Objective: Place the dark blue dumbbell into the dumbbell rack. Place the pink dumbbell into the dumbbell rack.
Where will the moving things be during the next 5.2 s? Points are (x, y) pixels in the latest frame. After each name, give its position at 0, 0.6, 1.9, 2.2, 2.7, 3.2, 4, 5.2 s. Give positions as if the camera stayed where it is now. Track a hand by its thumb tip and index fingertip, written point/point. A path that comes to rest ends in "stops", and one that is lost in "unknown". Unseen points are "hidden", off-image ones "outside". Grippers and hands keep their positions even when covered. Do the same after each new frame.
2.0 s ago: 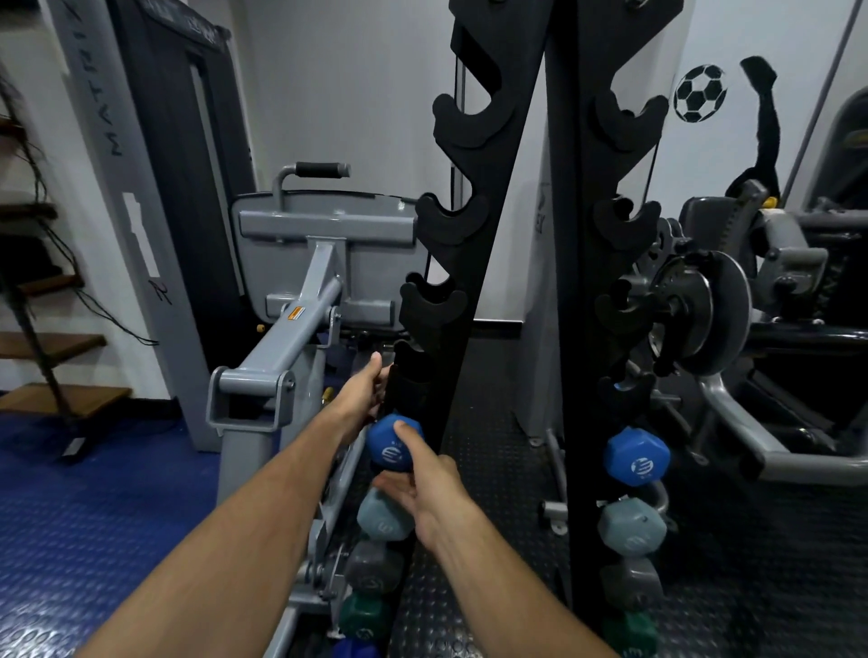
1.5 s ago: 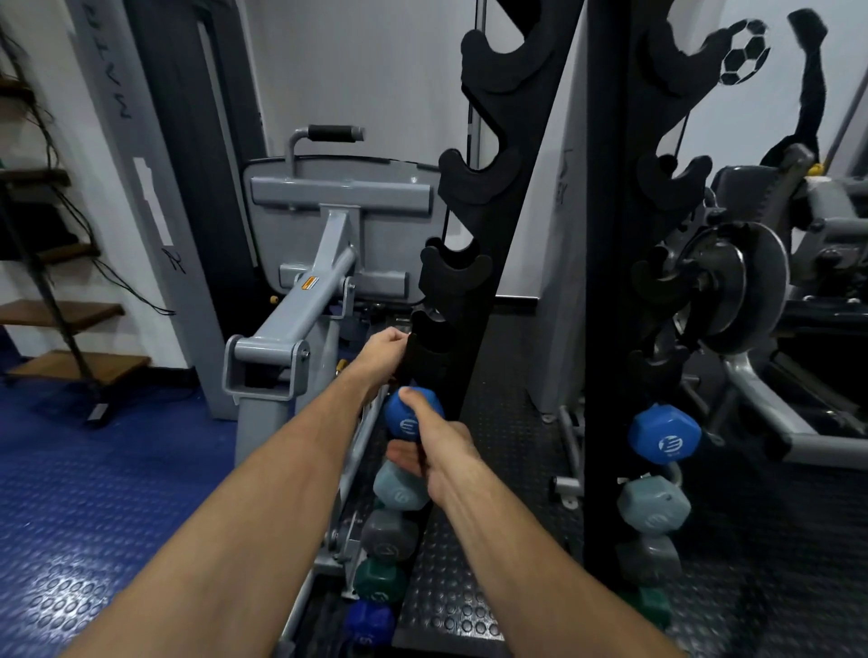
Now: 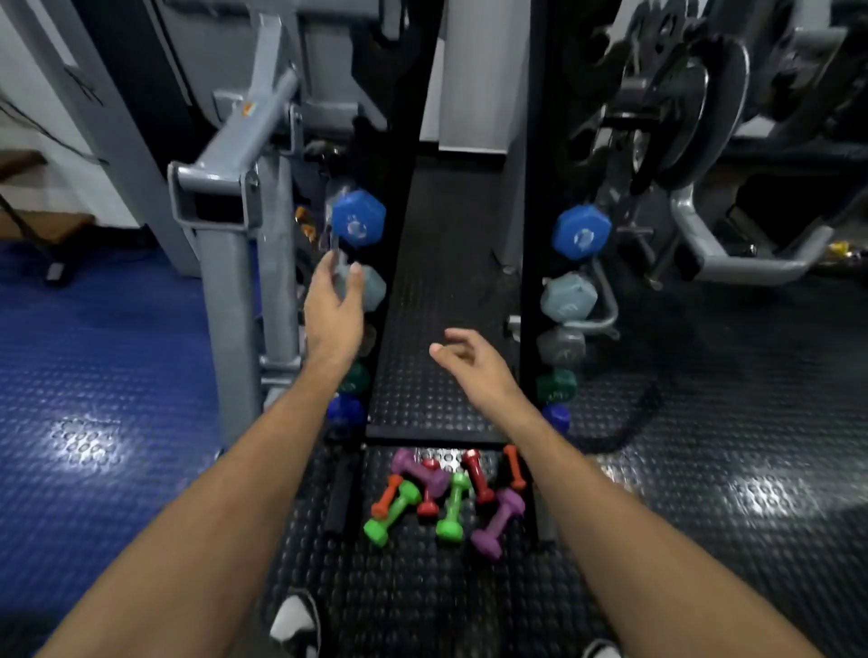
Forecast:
pink dumbbell: (498, 522) (498, 522) (498, 515) (499, 515) (500, 486) (506, 410) (629, 190) (626, 112)
left hand: (356, 265)/(336, 253) (425, 435)/(408, 425) (492, 534)/(495, 533) (487, 537)/(491, 532) (485, 496)/(480, 496) (478, 411)/(477, 418) (602, 252)/(558, 224) (644, 86)/(624, 123)
right hand: (430, 348)/(442, 338) (464, 440)/(476, 430) (508, 502)/(510, 490) (510, 504)/(509, 495) (516, 476)/(525, 472) (522, 402)/(535, 394) (671, 162)/(676, 170) (630, 77)/(620, 73)

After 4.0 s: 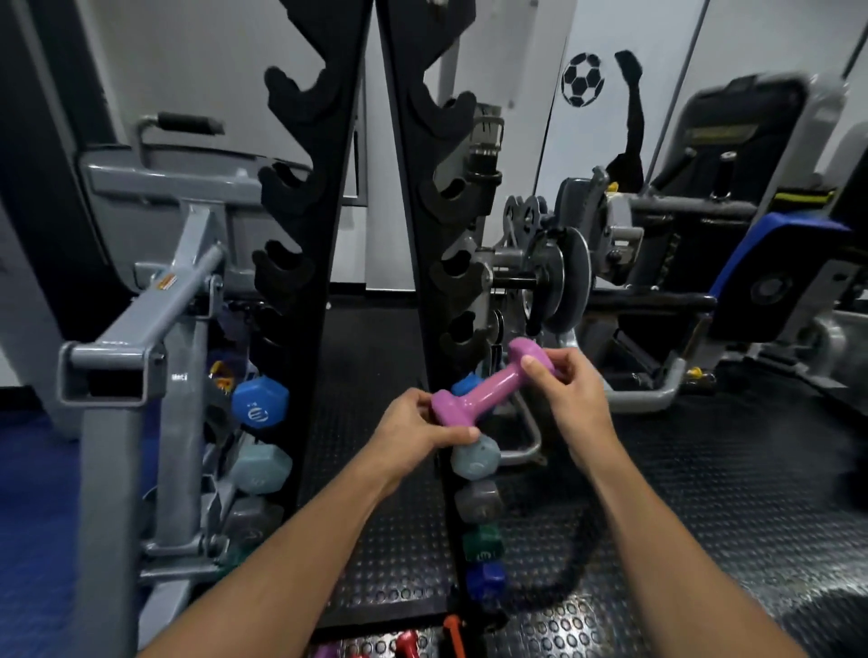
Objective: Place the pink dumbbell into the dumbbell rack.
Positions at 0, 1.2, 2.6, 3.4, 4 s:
pink dumbbell: (492, 388) (487, 317) (477, 317) (479, 318) (471, 331)
left hand: (482, 439)/(447, 406) (494, 303)/(487, 324) (499, 316)/(453, 312) (498, 325)/(453, 310) (445, 396)/(416, 381)
right hand: (525, 358)/(532, 360) (492, 282)/(484, 279) (485, 267)/(467, 290) (484, 271)/(458, 290) (502, 327)/(504, 317)

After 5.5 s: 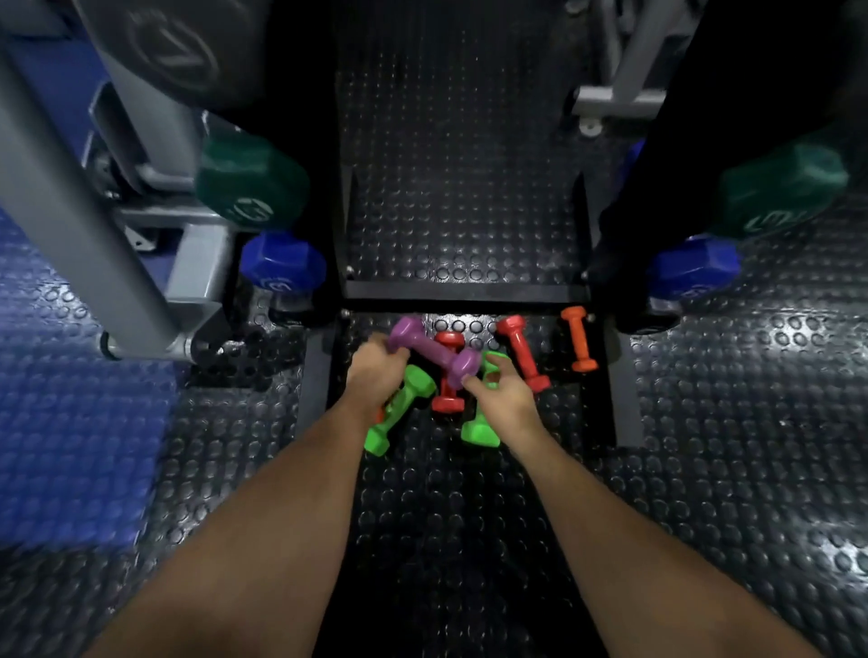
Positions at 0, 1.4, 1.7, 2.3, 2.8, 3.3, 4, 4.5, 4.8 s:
pink dumbbell: (435, 351) (444, 311) (386, 290) hidden hidden hidden hidden hidden hidden
left hand: (403, 351)/(396, 347) (397, 294)/(394, 293) (326, 276)/(302, 260) unknown
right hand: (464, 379)/(481, 360) (471, 343)/(500, 310) (439, 358)/(482, 291) unknown

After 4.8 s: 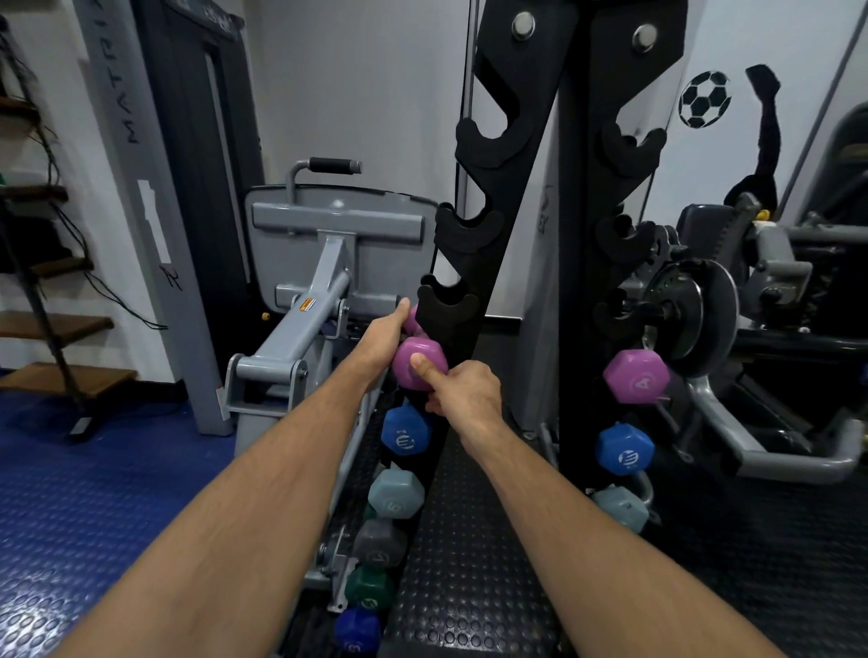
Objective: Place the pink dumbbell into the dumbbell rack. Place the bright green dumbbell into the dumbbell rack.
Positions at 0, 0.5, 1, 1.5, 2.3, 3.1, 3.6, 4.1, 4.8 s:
bright green dumbbell: outside outside outside outside outside outside outside (512, 656) (666, 482)
left hand: (412, 301)/(429, 342) (402, 408)/(384, 384) outside/(418, 640) outside outside outside outside outside (604, 438)/(590, 424)
right hand: (412, 356)/(430, 386) (457, 481)/(479, 454) outside outside outside outside outside outside/(532, 627) (689, 548)/(674, 485)

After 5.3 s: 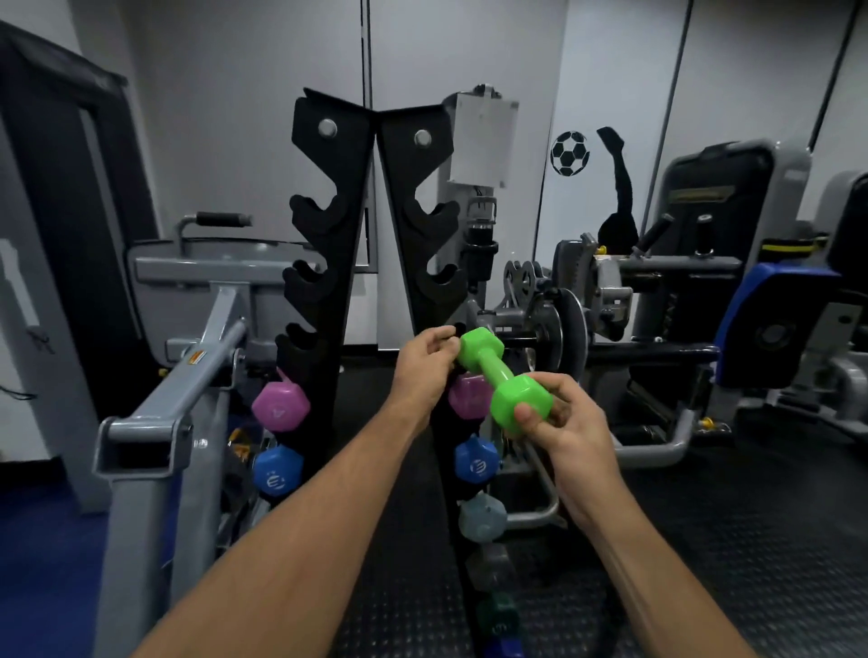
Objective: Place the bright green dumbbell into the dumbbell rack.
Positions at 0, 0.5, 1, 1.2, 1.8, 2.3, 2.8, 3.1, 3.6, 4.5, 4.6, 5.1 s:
bright green dumbbell: (500, 376) (484, 319) (465, 329) (462, 333) stops
left hand: (455, 347)/(456, 336) (442, 365)/(415, 299) (440, 375)/(419, 299) (437, 375)/(411, 302) (431, 375)/(405, 305) (431, 375)/(405, 305) (430, 416)/(404, 356) (396, 531)/(385, 508) outside outside outside outside
right hand: (511, 405)/(522, 380) (470, 335)/(490, 316) (449, 336)/(462, 314) (450, 339)/(459, 317) (451, 340)/(462, 312) (451, 338)/(462, 317) (456, 379)/(483, 336) (439, 514)/(444, 479) outside outside outside outside

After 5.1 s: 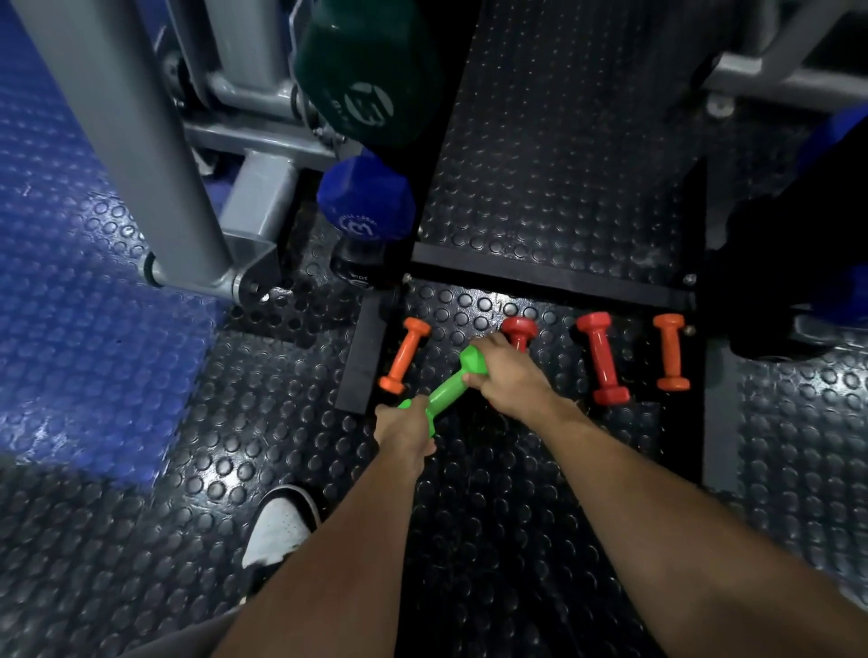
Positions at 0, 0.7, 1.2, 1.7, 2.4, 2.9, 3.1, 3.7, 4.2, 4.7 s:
bright green dumbbell: (446, 392) (448, 332) hidden hidden hidden hidden hidden hidden hidden hidden
left hand: (424, 395)/(407, 411) (402, 287)/(401, 315) unknown
right hand: (464, 379)/(472, 347) (501, 397)/(500, 309) unknown

